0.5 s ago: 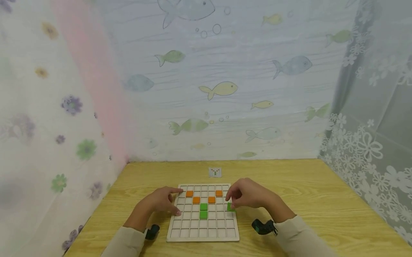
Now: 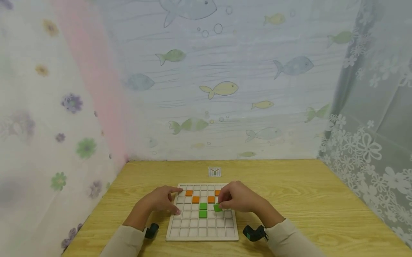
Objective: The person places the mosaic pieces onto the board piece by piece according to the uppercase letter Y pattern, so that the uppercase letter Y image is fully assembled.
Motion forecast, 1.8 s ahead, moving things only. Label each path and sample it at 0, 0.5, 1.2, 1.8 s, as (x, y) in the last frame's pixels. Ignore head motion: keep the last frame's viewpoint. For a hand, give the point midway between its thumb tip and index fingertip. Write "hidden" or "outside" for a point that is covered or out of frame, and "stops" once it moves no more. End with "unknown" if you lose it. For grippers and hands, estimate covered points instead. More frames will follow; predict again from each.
green square mosaic piece: (218, 208) (208, 213) (203, 218) (203, 222)
right hand: (217, 206) (209, 211) (203, 215) (203, 219)

